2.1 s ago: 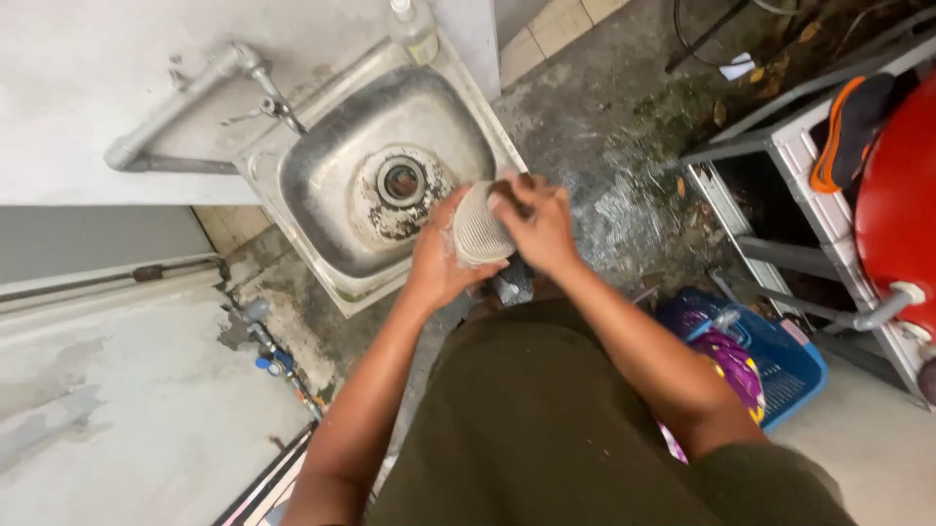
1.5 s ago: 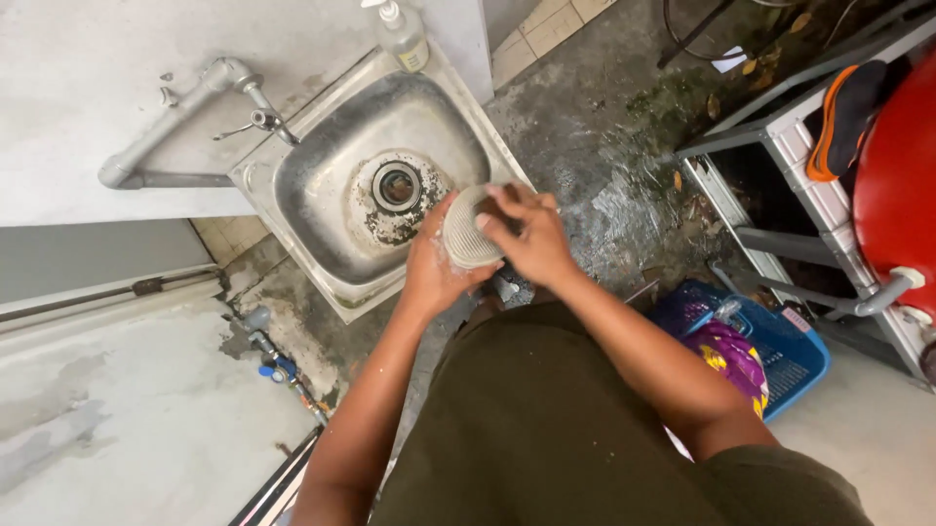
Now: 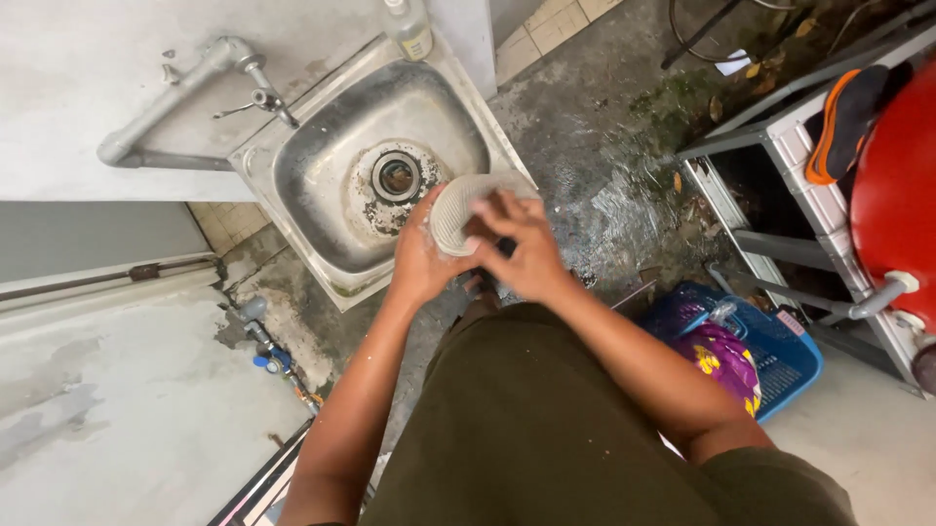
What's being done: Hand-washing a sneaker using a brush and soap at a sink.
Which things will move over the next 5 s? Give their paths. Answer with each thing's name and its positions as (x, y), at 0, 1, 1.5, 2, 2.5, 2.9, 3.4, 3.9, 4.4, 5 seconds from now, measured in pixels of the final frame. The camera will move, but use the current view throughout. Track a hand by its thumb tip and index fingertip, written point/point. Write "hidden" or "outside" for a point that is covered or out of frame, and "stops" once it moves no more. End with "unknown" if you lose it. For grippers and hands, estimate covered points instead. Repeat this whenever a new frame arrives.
brown wooden scrub brush: (490, 226) (509, 190) (471, 214) (533, 177) (501, 196) (507, 191) (488, 192) (488, 211) (554, 178) (547, 168)
left hand: (488, 256)/(445, 185) (488, 271)/(448, 196) (491, 264)/(451, 189) (496, 262)/(453, 184) (487, 266)/(445, 191) (496, 252)/(452, 179) (503, 243)/(458, 174) (495, 248)/(448, 172) (493, 248)/(450, 178) (485, 251)/(444, 180)
right hand: (472, 246)/(478, 202) (487, 196)/(502, 170) (458, 235)/(463, 190) (514, 183)/(531, 161) (485, 209)/(496, 177) (490, 200)/(500, 166) (474, 216)/(482, 172) (470, 236)/(478, 189) (536, 179)/(553, 168) (531, 172)/(547, 155)

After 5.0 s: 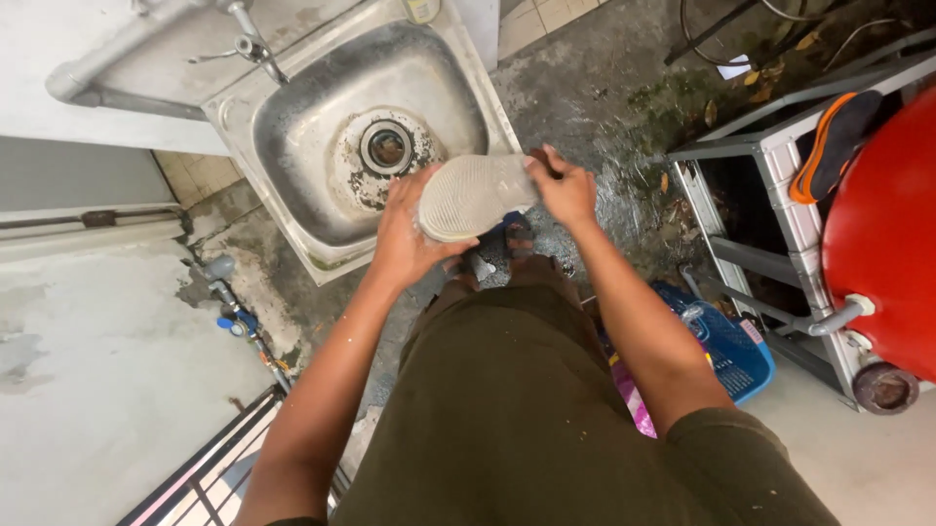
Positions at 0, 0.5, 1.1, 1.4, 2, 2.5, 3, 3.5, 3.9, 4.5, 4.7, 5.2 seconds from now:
navy and white sneaker: (475, 194) (466, 192) (473, 188) (471, 179) (472, 193) (461, 190) (466, 183) (467, 189) (456, 190) (474, 184) (473, 176) (472, 186)
brown wooden scrub brush: (543, 162) (453, 190) (472, 201) (454, 191) (463, 205) (488, 164) (487, 143) (453, 183) (481, 163) (525, 180) (479, 185) (524, 175)
left hand: (475, 245)/(438, 168) (474, 240)/(436, 166) (477, 234)/(445, 162) (475, 239)/(437, 163) (484, 229)/(443, 160) (495, 234)/(451, 157) (486, 226)/(446, 153) (491, 211)/(456, 151) (488, 233)/(447, 162) (493, 230)/(448, 153) (491, 207)/(456, 146) (495, 228)/(443, 155)
right hand: (527, 165)/(543, 148) (438, 225)/(445, 173) (450, 235)/(458, 185) (445, 227)/(455, 181) (448, 222)/(462, 176) (470, 187)/(483, 145) (468, 157)/(481, 124) (431, 214)/(443, 159) (463, 183)/(478, 149) (500, 185)/(523, 166) (456, 207)/(474, 162) (496, 174)/(511, 153)

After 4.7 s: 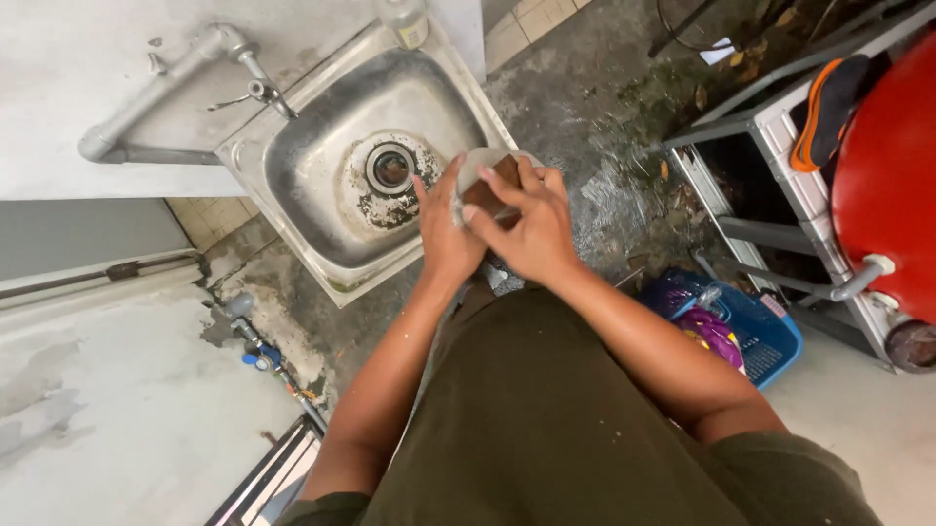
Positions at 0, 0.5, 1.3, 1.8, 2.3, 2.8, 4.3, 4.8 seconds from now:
navy and white sneaker: (484, 183) (484, 192) (484, 191) (481, 189) (492, 181) (492, 189) (492, 192) (485, 162)
brown wooden scrub brush: (491, 190) (533, 176) (485, 158) (526, 186) (563, 172) (542, 180) (525, 182) (594, 191)
left hand: (504, 210)/(465, 157) (511, 230)/(454, 167) (499, 236)/(425, 143) (492, 231)/(445, 167) (501, 217)/(446, 158) (502, 231)/(453, 168) (492, 243)/(458, 164) (477, 230)/(468, 180)
right hand: (471, 214)/(484, 169) (506, 179)/(517, 157) (466, 186)/(473, 141) (509, 203)/(519, 167) (548, 177)/(565, 159) (522, 194)/(539, 163) (506, 195)/(521, 158) (611, 169)/(593, 185)

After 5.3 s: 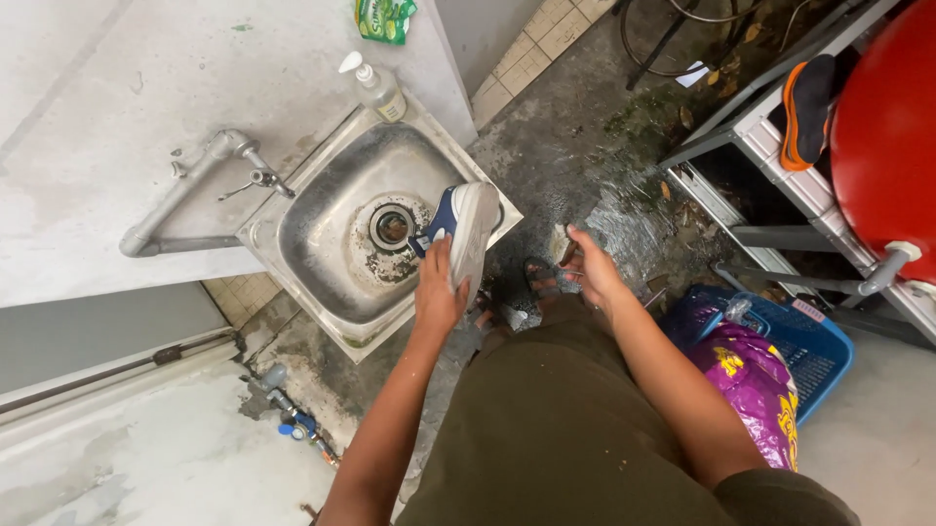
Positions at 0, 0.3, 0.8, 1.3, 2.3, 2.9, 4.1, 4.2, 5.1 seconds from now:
navy and white sneaker: (462, 234) (470, 221) (493, 211) (484, 207) (491, 208) (497, 207) (495, 207) (488, 215) (493, 207)
brown wooden scrub brush: (565, 244) (570, 254) (577, 207) (537, 200) (541, 192) (541, 207) (541, 186) (535, 190) (547, 194)
left hand: (466, 278)/(449, 236) (479, 233)/(457, 188) (527, 226)/(526, 171) (517, 215)/(519, 168) (520, 220)/(521, 178) (522, 218)/(522, 176) (521, 219)/(515, 173) stops
right hand: (569, 226)/(566, 243) (580, 243)/(577, 252) (578, 195)/(585, 190) (519, 207)/(540, 179) (527, 190)/(546, 168) (551, 191)/(550, 198) (539, 179)/(544, 175) (519, 196)/(531, 172) (535, 191)/(552, 181)

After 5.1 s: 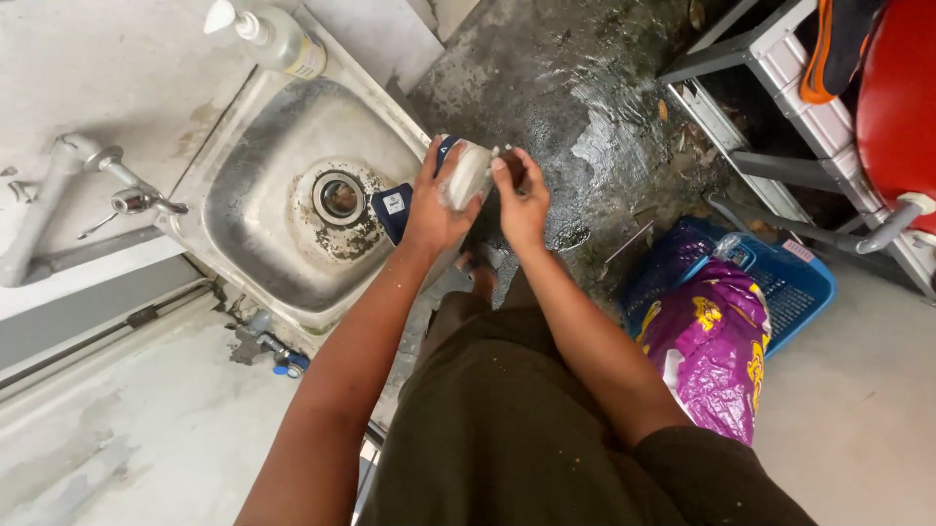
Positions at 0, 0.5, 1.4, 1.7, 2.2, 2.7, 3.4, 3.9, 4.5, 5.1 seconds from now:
brown wooden scrub brush: (509, 167) (512, 166) (491, 178) (509, 159) (495, 148) (502, 148) (493, 147) (495, 149) (499, 156) (508, 155)
right hand: (493, 165)/(514, 148) (490, 163)/(534, 145) (466, 191)/(511, 157) (485, 159)/(520, 143) (475, 143)/(502, 129) (488, 136)/(505, 133) (469, 144)/(494, 132) (472, 150)/(492, 131) (480, 164)/(504, 135) (488, 157)/(514, 134)

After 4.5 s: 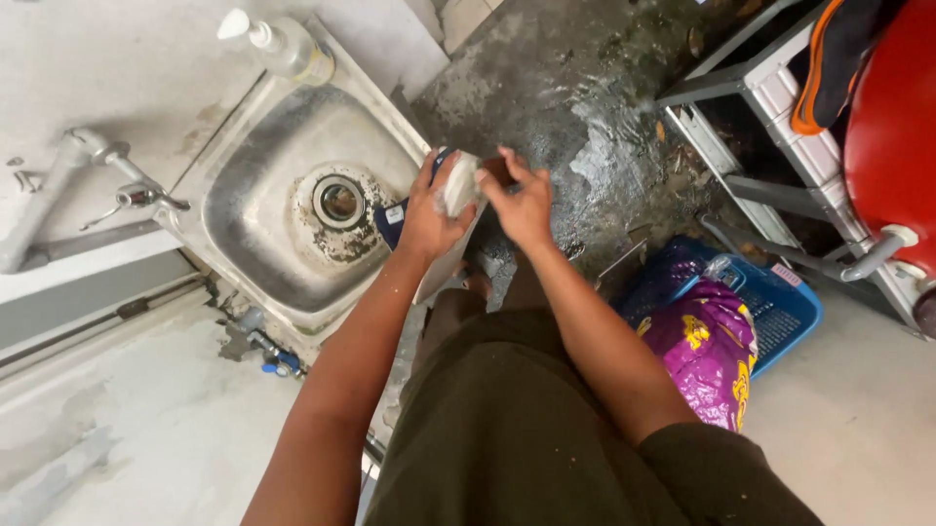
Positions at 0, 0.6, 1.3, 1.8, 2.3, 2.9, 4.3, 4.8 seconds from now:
navy and white sneaker: (442, 209) (449, 212) (448, 209) (450, 209) (444, 212) (443, 207) (416, 204) (415, 205)
brown wooden scrub brush: (497, 171) (507, 169) (503, 170) (501, 153) (469, 181) (497, 152) (556, 218) (557, 212)
left hand: (474, 202)/(458, 149) (476, 201)/(459, 148) (477, 196)/(459, 144) (477, 195)/(459, 144) (472, 204)/(460, 145) (450, 253)/(415, 202) (419, 246)/(401, 204) (423, 244)/(400, 203)
right hand: (479, 177)/(503, 151) (487, 170)/(513, 150) (488, 164)/(507, 154) (486, 148)/(504, 135) (448, 197)/(470, 148) (473, 166)/(507, 126) (527, 227)/(551, 194) (532, 220)/(554, 189)

